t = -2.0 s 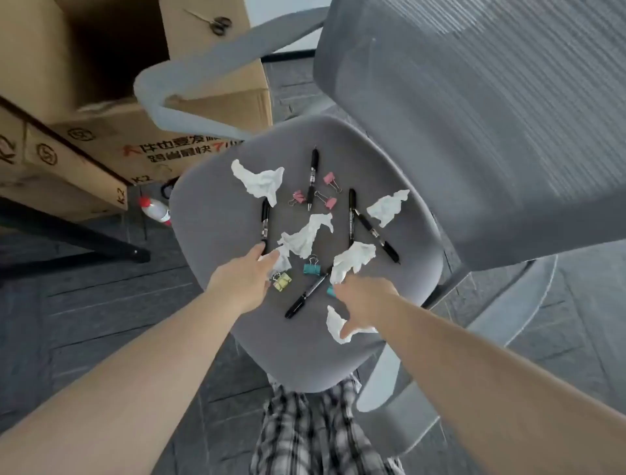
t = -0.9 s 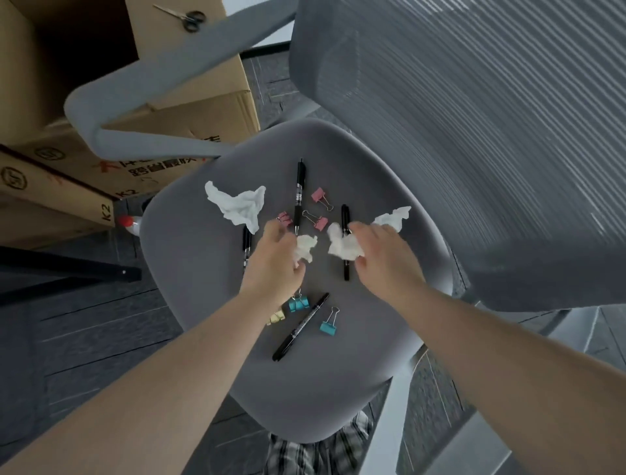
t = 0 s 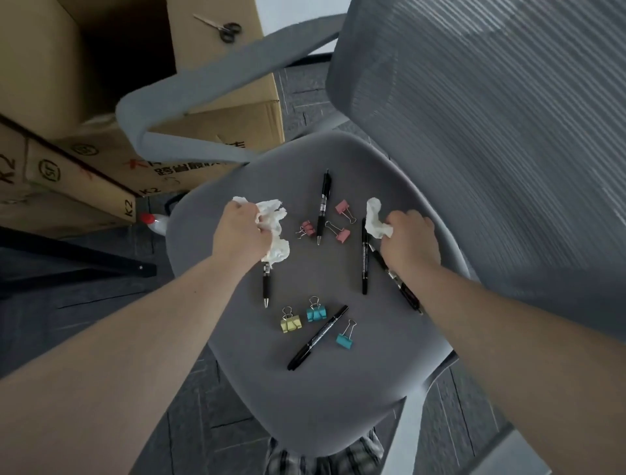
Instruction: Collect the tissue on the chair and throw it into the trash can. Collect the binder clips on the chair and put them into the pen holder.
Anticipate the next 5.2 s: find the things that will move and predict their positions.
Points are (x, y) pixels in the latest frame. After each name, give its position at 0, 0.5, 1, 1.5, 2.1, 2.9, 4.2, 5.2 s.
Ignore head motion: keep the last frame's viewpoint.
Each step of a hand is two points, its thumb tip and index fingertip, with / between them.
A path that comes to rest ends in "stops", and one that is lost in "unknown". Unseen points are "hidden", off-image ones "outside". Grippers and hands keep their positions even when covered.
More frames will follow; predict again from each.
crumpled white tissue: (268, 213) (218, 274) outside outside outside outside hidden hidden
crumpled white tissue: (278, 250) (234, 319) outside outside outside outside hidden hidden
crumpled white tissue: (376, 220) (292, 258) outside outside outside outside hidden hidden
left hand: (251, 224)/(251, 229) (198, 284)/(200, 292) outside outside outside outside outside outside
right hand: (394, 236)/(393, 229) (313, 268)/(309, 255) outside outside outside outside outside outside

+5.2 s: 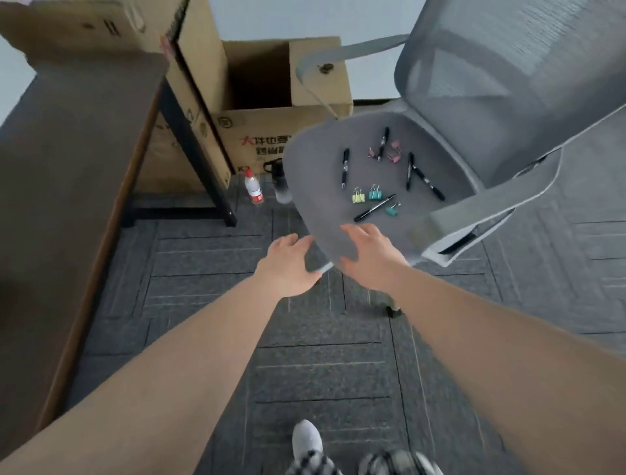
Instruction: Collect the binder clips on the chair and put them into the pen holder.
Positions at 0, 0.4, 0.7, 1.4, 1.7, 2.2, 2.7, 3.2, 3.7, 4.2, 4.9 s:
teal binder clip: (375, 194) (375, 194) (375, 194) hidden hidden hidden hidden hidden hidden hidden outside
teal binder clip: (392, 210) (392, 210) (392, 210) (393, 167) (393, 150) hidden hidden hidden hidden hidden hidden
left hand: (322, 271)/(310, 232) (348, 206)/(349, 178) (369, 201)/(377, 181) (367, 184)/(372, 181) (363, 156)/(364, 152) (369, 157)/(372, 154) (369, 157)/(372, 155) (365, 160)/(371, 157) (364, 156)/(371, 158) (347, 110)/(354, 108) outside
right hand: (345, 257)/(342, 226) (396, 192)/(390, 180) (399, 206)/(397, 197) (393, 175)/(394, 176) (394, 148)/(395, 146) (392, 154)/(393, 144) (386, 155)/(390, 147) (393, 162)/(391, 155) (403, 157)/(397, 156) (393, 110)/(386, 113) (77, 71)/(62, 80)

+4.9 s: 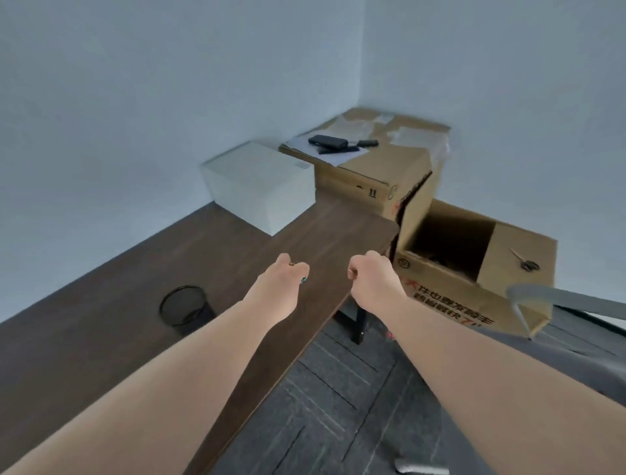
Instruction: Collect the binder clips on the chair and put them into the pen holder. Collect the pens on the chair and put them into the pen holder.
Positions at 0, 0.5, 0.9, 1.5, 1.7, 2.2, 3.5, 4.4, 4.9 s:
teal binder clip: (303, 279) (160, 301) hidden hidden hidden hidden hidden hidden hidden
black click pen: (546, 391) (546, 391) (546, 391) (546, 391) (546, 391) (546, 391) (546, 391) (565, 421) (581, 469)
black marker pen: outside outside outside outside outside outside outside outside (566, 467)
left hand: (285, 286)/(297, 281) (149, 306)/(160, 299) (167, 298)/(174, 291) (176, 308)/(173, 297) (181, 308)/(178, 289) (178, 312)/(173, 288) (545, 420)/(536, 390) (541, 432)/(536, 426) (554, 467)/(546, 463)
right hand: (366, 278)/(353, 276) (189, 288)/(178, 286) (174, 292)/(173, 288) (178, 302)/(170, 293) (182, 298)/(171, 286) (187, 296)/(181, 279) (616, 469)/(620, 455) outside outside

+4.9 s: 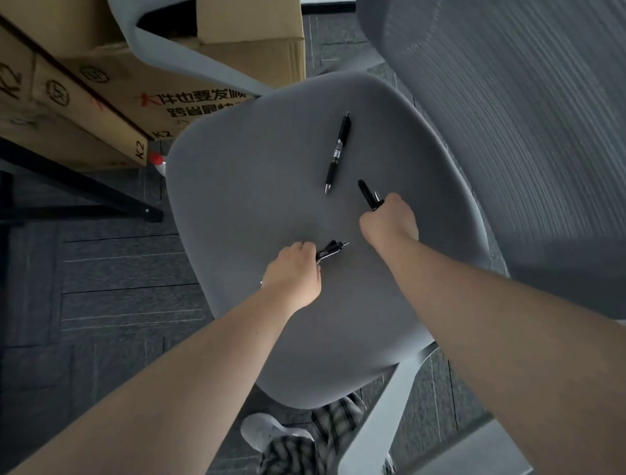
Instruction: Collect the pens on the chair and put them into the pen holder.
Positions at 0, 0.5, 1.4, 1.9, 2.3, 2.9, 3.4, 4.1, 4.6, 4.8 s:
black click pen: (331, 251) (269, 180) (54, 219) outside hidden hidden hidden hidden hidden hidden
black click pen: (337, 153) (343, 132) (145, 177) outside hidden hidden hidden hidden hidden hidden
black marker pen: (369, 195) (309, 127) hidden hidden hidden hidden hidden hidden hidden hidden
left hand: (315, 261)/(309, 260) (264, 197)/(258, 203) (60, 246)/(58, 254) outside unknown
right hand: (375, 218)/(381, 209) (327, 151)/(345, 150) (153, 192)/(173, 199) outside unknown

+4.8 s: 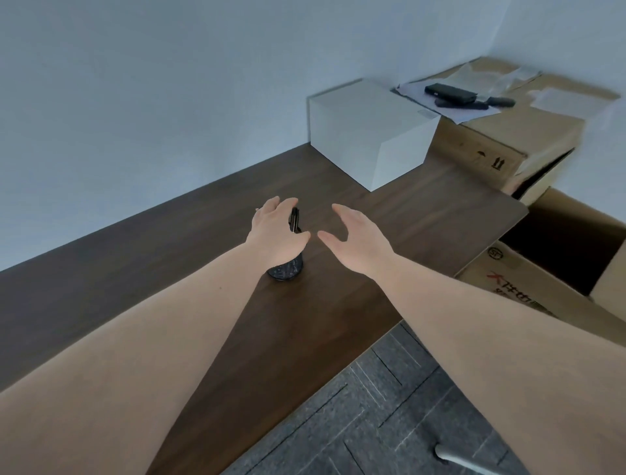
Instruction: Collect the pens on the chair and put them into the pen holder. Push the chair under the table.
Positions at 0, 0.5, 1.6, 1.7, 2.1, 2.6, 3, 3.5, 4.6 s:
gray mesh office chair: (465, 460) (465, 460) (465, 460) (465, 460) (624, 461) outside outside outside outside
left hand: (306, 231)/(293, 195) (515, 364)/(495, 305) outside outside outside outside outside outside outside
right hand: (320, 227)/(333, 200) (581, 402)/(585, 351) outside outside outside outside outside outside outside

